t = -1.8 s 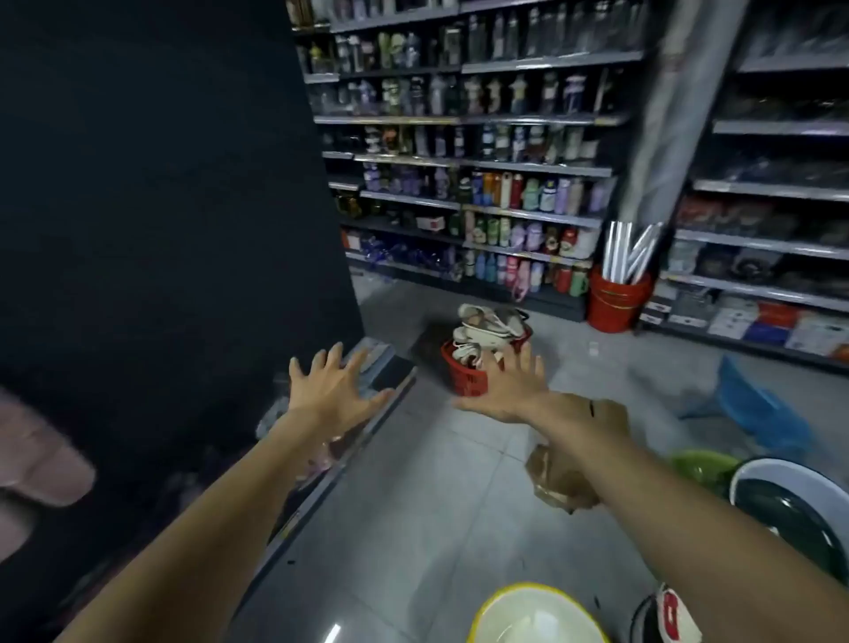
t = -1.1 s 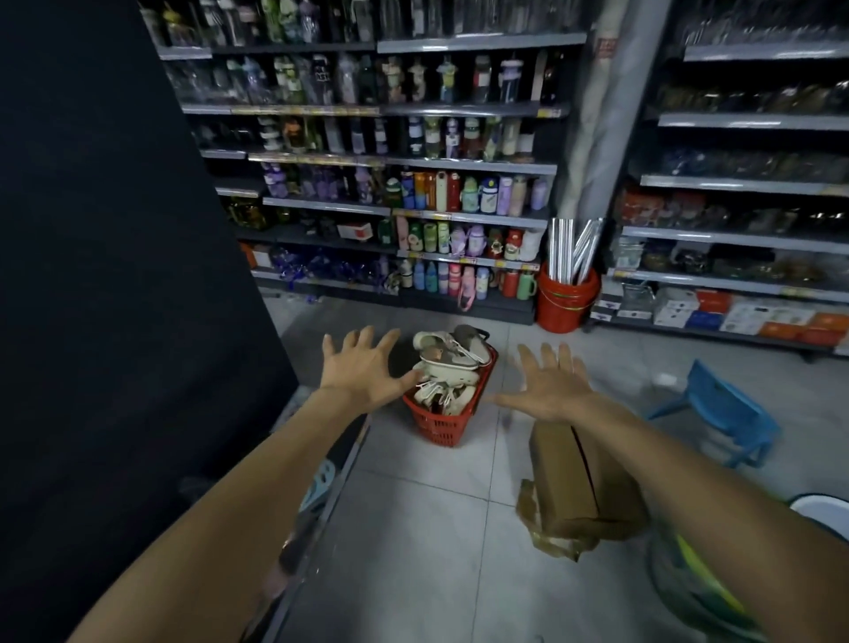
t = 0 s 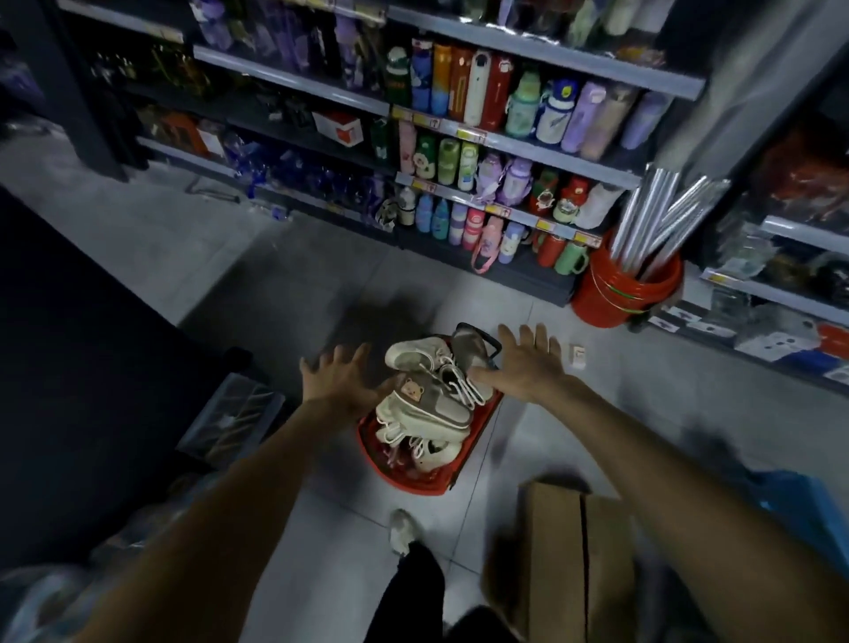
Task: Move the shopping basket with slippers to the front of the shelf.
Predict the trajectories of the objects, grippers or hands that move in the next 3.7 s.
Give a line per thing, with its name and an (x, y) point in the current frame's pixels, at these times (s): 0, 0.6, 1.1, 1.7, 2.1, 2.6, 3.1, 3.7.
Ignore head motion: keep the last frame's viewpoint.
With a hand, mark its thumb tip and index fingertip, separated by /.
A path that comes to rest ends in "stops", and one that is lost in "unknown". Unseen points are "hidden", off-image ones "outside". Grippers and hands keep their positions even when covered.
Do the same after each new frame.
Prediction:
red shopping basket: (427, 431) (427, 431) (442, 416) (432, 446) (415, 515) (401, 546) (352, 636) outside
brown bear slipper: (432, 400) (432, 400) (434, 400) (417, 436) (398, 515) (375, 550) outside outside
brown bear slipper: (472, 361) (472, 361) (471, 360) (455, 379) (429, 434) (407, 460) (342, 542) outside
white plastic slipper hanger: (460, 383) (460, 383) (460, 385) (455, 405) (433, 460) (413, 490) (345, 584) outside
beige clog with charms: (418, 354) (418, 354) (415, 353) (398, 383) (367, 456) (341, 488) (249, 593) outside
beige clog with charms: hidden hidden hidden (438, 413) (417, 473) (396, 505) (321, 613) outside
left hand: (402, 375)/(365, 340) (386, 401)/(352, 403) (396, 433)/(366, 453) (370, 478)/(363, 507) (343, 573)/(357, 598) (327, 635)/(336, 636) outside outside
right hand: (468, 369)/(504, 323) (455, 364)/(471, 331) (460, 352)/(478, 342) (439, 383)/(456, 361) (415, 446)/(424, 402) (393, 476)/(402, 428) (313, 573)/(328, 493) outside

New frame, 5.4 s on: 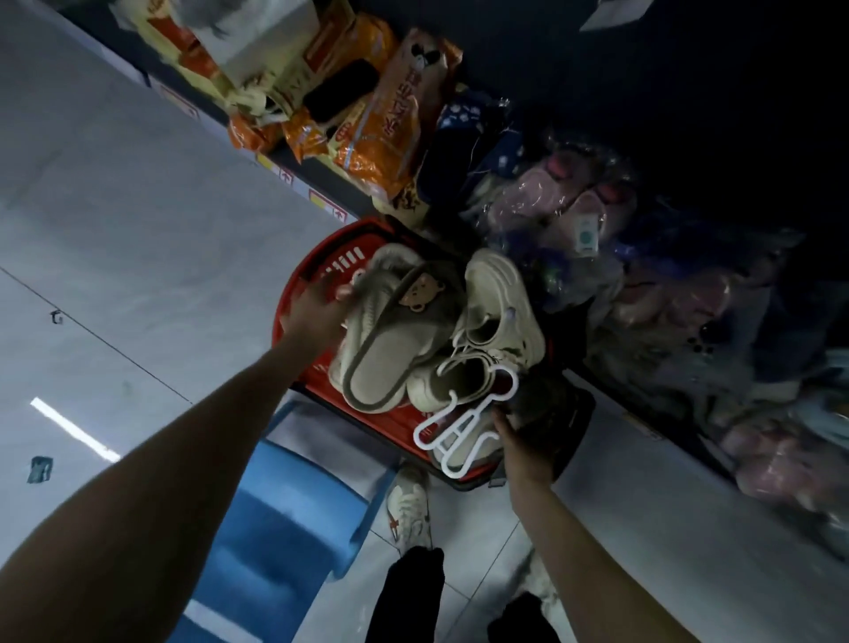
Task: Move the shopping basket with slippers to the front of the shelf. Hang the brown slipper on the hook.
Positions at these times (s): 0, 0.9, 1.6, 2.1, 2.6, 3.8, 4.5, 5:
red shopping basket: (424, 361) (404, 368) stops
brown bear slipper: (402, 338) (395, 345) (395, 345) (395, 345) (395, 345) (395, 345) (395, 348) (397, 300)
brown bear slipper: (511, 418) hidden hidden hidden hidden hidden (445, 469) (445, 469)
left hand: (357, 292)/(351, 279) (407, 332)/(366, 171) (467, 186)/(505, 130) (443, 253)/(466, 183) (464, 270)/(488, 210) (418, 345)/(445, 276) (414, 322)/(439, 265) (389, 254)/(404, 212)
right hand: (490, 404)/(518, 416) (461, 382)/(528, 278) (569, 233)/(689, 220) (491, 275)/(581, 247) (498, 275)/(564, 246) (479, 362)/(550, 329) (485, 377)/(519, 380) (480, 373)/(520, 368)

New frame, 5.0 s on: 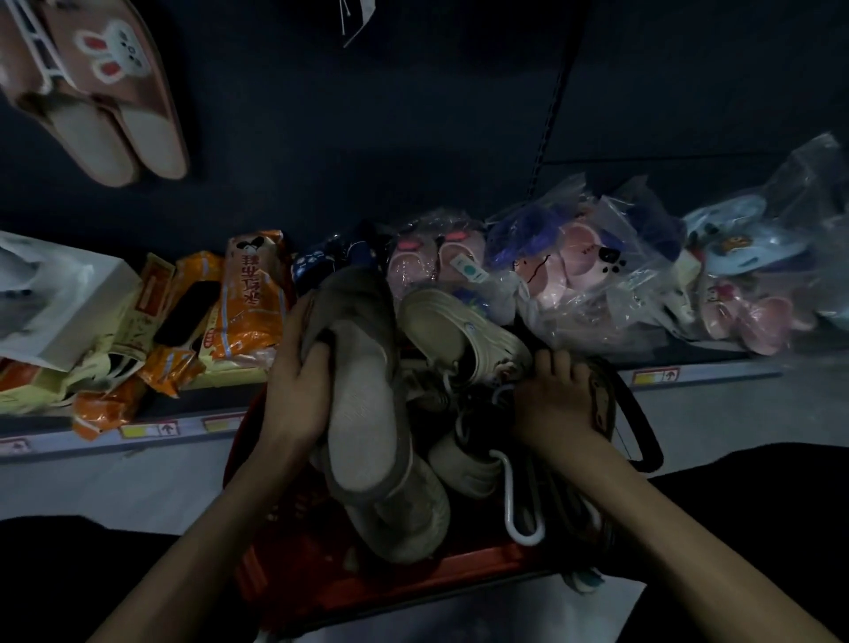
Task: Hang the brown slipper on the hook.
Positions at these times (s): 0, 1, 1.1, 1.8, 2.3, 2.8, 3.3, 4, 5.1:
brown bear slipper: (361, 387) (437, 388) (447, 400) (465, 402) (456, 418) (404, 450) (416, 476) (440, 496) (421, 408)
brown bear slipper: (577, 457) (577, 457) (577, 457) (577, 457) (577, 457) (559, 452) (568, 453) (530, 360) (527, 329)
white plastic slipper hanger: (524, 477) (495, 408) (509, 395) (532, 323) (487, 330) (380, 335) (408, 357) (483, 401) (447, 304)
left hand: (320, 339)/(309, 293) (425, 380)/(386, 294) (434, 390)/(399, 300) (473, 347)/(447, 289) (484, 318)/(484, 328) (368, 317)/(378, 339) (400, 338)/(411, 359) (484, 369)/(486, 390) (438, 277)/(452, 294)
right hand: (498, 408)/(525, 376) (511, 309)/(497, 300) (524, 296)/(513, 286) (524, 220)/(516, 200) (462, 235)/(456, 227) (553, 426)/(575, 374) (578, 434)/(571, 364) (518, 334)/(529, 274) (539, 373)/(514, 281)

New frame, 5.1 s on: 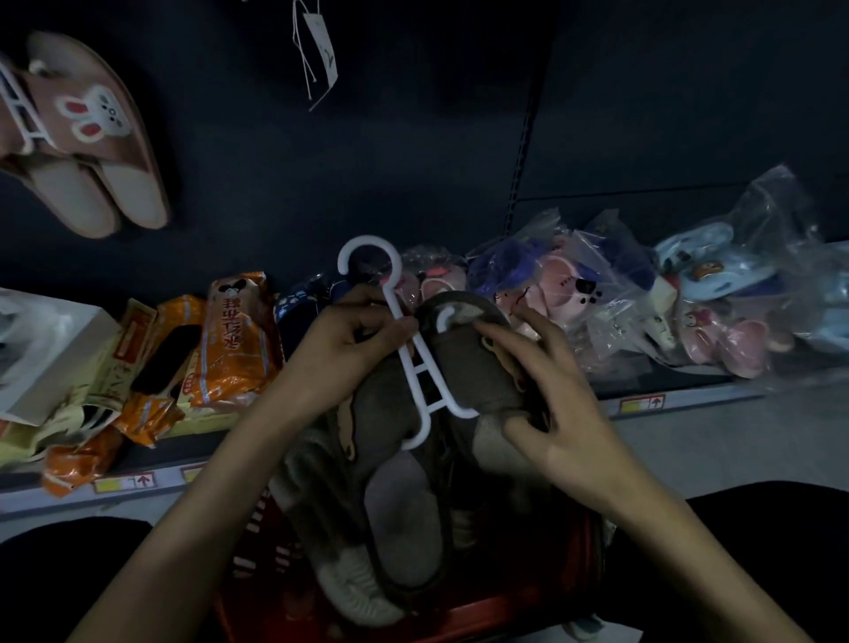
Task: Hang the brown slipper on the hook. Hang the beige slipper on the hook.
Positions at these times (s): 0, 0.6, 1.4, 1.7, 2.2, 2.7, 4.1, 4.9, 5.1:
brown bear slipper: (394, 457) (413, 430) (427, 385) (301, 287) outside outside outside (122, 260) (122, 260)
brown bear slipper: (484, 384) (498, 369) (509, 366) (456, 300) (212, 255) (117, 201) (119, 180) (105, 176) (105, 176)
white plastic slipper hanger: (415, 351) (457, 333) (472, 320) (411, 253) (144, 182) (47, 118) (11, 91) outside outside
left hand: (407, 324)/(421, 341) (452, 284)/(457, 315) (388, 290)/(395, 283) (324, 309)/(313, 269) (66, 266)/(41, 246) outside outside (169, 294)/(130, 220) (282, 319)/(256, 242)
right hand: (509, 419)/(481, 326) (451, 356)/(465, 311) (457, 311)/(469, 297) (392, 239)/(403, 232) (70, 139)/(96, 162) outside outside (178, 281)/(192, 167) (296, 327)/(308, 237)

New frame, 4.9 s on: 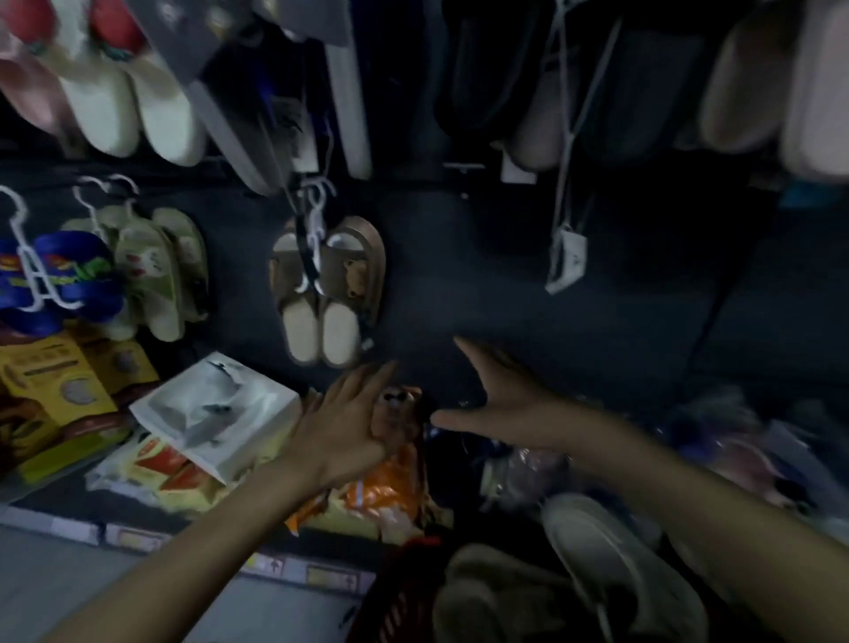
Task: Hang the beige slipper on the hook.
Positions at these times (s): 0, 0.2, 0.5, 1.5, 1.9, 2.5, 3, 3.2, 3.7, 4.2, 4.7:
beige clog with charms: (621, 570) (621, 570) (631, 572) (697, 512) (657, 520) (559, 497) (511, 505) (496, 510) (542, 525) (564, 521) (594, 531)
white plastic slipper hanger: hidden hidden hidden hidden outside outside (679, 604) (670, 583) (713, 544) (663, 548) (693, 533)
left hand: (414, 422)/(393, 353) (511, 472)/(487, 391) (548, 559)/(528, 499) (516, 480)/(532, 486) (680, 596)/(621, 476) (535, 509)/(589, 519) (483, 498)/(528, 497) (481, 505)/(523, 495) (515, 532)/(555, 543) (537, 531)/(564, 538) (555, 553)/(592, 558)
right hand: (435, 417)/(457, 327) (535, 488)/(538, 397) (626, 591)/(622, 514) (729, 523)/(708, 481) (689, 520)/(657, 483) outside/(717, 627) outside/(671, 599) (675, 627)/(706, 561) (650, 570)/(683, 590) (629, 580)/(663, 592) (692, 532)/(662, 537)

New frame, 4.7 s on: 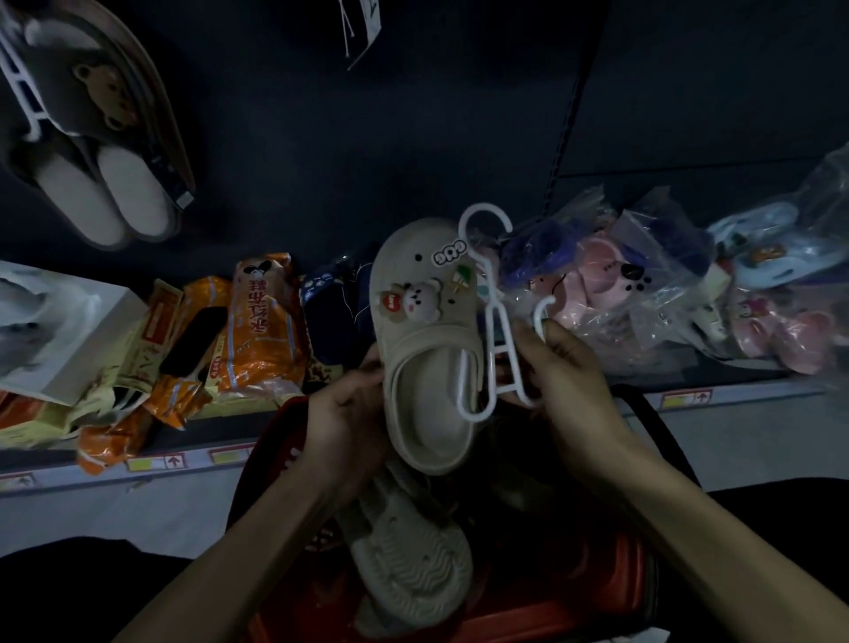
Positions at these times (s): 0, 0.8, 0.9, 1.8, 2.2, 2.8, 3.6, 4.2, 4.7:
beige clog with charms: (427, 345) (431, 372) (434, 364) (406, 383) (357, 369) (361, 406) (406, 449) (385, 360) (356, 306)
beige clog with charms: (513, 473) (513, 473) (513, 473) (513, 473) (513, 473) (525, 459) (517, 326) (508, 333) (476, 274)
white plastic slipper hanger: (496, 318) (494, 323) (497, 314) (447, 358) (383, 324) (390, 352) (461, 403) (425, 325) (405, 263)
left hand: (388, 375)/(417, 370) (398, 402)/(422, 396) (398, 390)/(422, 387) (413, 281)/(423, 310) (329, 243)/(342, 262) (353, 270)/(371, 291) (427, 304)/(439, 331) (385, 228)/(401, 257) (410, 166)/(406, 210)
right hand: (515, 321)/(492, 333) (516, 318)/(487, 322) (520, 314)/(496, 317) (462, 349)/(473, 371) (554, 388)/(553, 391) (530, 453)/(531, 457) (543, 360)/(556, 318) (524, 426)/(530, 358) (491, 290)/(483, 256)

